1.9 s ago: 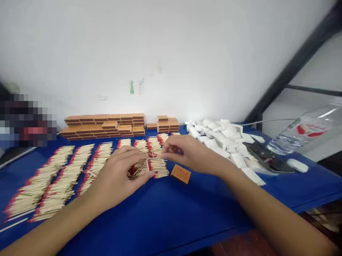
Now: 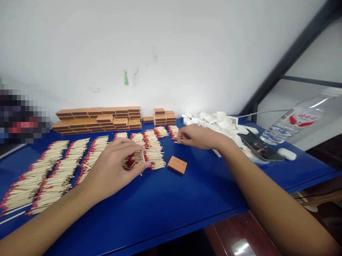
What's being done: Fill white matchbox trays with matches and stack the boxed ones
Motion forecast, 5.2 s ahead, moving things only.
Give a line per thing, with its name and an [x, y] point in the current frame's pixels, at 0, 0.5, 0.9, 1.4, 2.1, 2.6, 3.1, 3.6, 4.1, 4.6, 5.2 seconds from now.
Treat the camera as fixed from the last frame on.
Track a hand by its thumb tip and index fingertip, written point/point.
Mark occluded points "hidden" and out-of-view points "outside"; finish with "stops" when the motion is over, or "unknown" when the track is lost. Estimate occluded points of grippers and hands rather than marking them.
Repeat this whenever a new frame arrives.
pinch of red-tipped matches: [176, 141] [151, 154] hidden hidden hidden hidden hidden hidden hidden hidden hidden
pinch of red-tipped matches: hidden hidden hidden hidden [181, 141] [181, 143] [178, 143] [180, 145] [163, 145] [151, 153] hidden
right hand: [180, 143]/[182, 144] [154, 156]/[157, 158] [183, 135]/[183, 136] [186, 142]/[186, 143] [187, 141]/[187, 142] [185, 144]/[186, 142] [181, 143]/[182, 144] [184, 145]/[186, 144] [167, 145]/[171, 146] [156, 154]/[159, 157] [185, 142]/[185, 143]

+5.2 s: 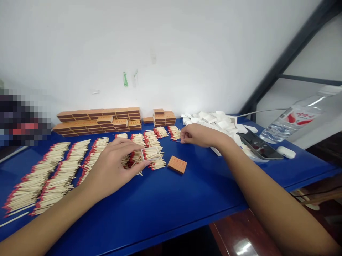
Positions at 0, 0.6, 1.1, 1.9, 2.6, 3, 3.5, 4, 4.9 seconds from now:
pinch of red-tipped matches: [179, 142] [177, 140] [155, 146] hidden hidden hidden hidden hidden hidden
pinch of red-tipped matches: hidden hidden hidden hidden hidden hidden [176, 139] [174, 139] [149, 150]
right hand: [185, 141]/[185, 143] [182, 140]/[181, 141] [160, 145]/[162, 148] [180, 139]/[178, 141] [181, 139]/[180, 141] [182, 140]/[181, 141] [182, 139]/[180, 140] [180, 139]/[180, 141] [153, 150]/[156, 153]

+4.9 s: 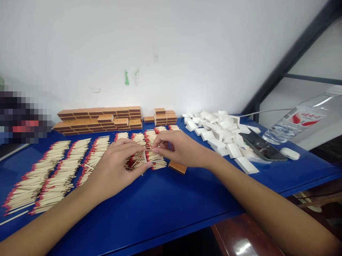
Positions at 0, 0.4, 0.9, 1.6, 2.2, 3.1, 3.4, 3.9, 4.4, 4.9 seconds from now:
pinch of red-tipped matches: hidden hidden [175, 140] [177, 138] [170, 140] [153, 153] hidden hidden hidden hidden
right hand: [155, 150]/[157, 153] [180, 137]/[180, 138] [178, 140]/[178, 141] [182, 137]/[180, 139] [173, 139]/[174, 141] [158, 153]/[160, 155] [159, 153]/[163, 155] [157, 157]/[163, 156] [160, 145]/[164, 145] [159, 146]/[159, 142]

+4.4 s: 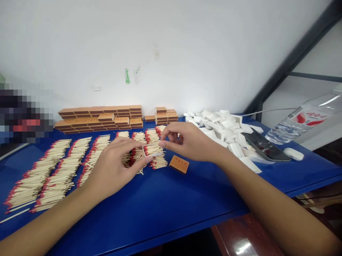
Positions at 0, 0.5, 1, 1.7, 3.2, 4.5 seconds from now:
orange matchbox sleeve: [180, 164] [180, 164] [180, 164] [180, 164] [177, 158] [151, 153]
left hand: [151, 158]/[147, 147] [150, 157]/[148, 146] [149, 156]/[147, 143] [152, 160]/[150, 148] [146, 152]/[141, 144] [153, 168]/[148, 149]
right hand: [161, 144]/[165, 144] [160, 145]/[160, 141] [157, 144]/[157, 146] [155, 149]/[158, 150] [181, 167]/[182, 157] [158, 162]/[148, 146]

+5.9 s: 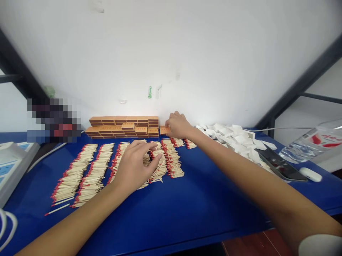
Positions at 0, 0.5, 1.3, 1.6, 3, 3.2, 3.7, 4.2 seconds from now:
left hand: [159, 154]/[160, 147] [160, 156]/[161, 149] [156, 152]/[157, 152] [157, 153]/[158, 154] [166, 162]/[165, 149] [167, 162]/[165, 149] [167, 163]/[166, 151] [168, 163]/[166, 153]
right hand: [168, 133]/[168, 128] [168, 133]/[169, 130] [179, 120]/[181, 122] [208, 128]/[212, 132] [198, 147]/[197, 146] [198, 149]/[196, 149] [199, 149]/[197, 149] [198, 152]/[197, 152]

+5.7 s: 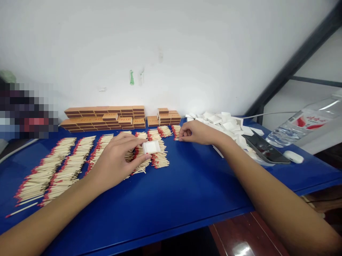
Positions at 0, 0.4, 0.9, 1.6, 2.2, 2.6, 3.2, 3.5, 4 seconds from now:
pinch of red-tipped matches: [178, 140] [171, 138] [151, 152] stops
right hand: [182, 140]/[181, 141] [174, 139]/[176, 140] [156, 149]/[158, 153] [184, 139]/[183, 140] [183, 139]/[183, 139] [186, 140]/[185, 141] [184, 142]/[184, 142] [183, 144]/[184, 144] [185, 144]/[187, 145]

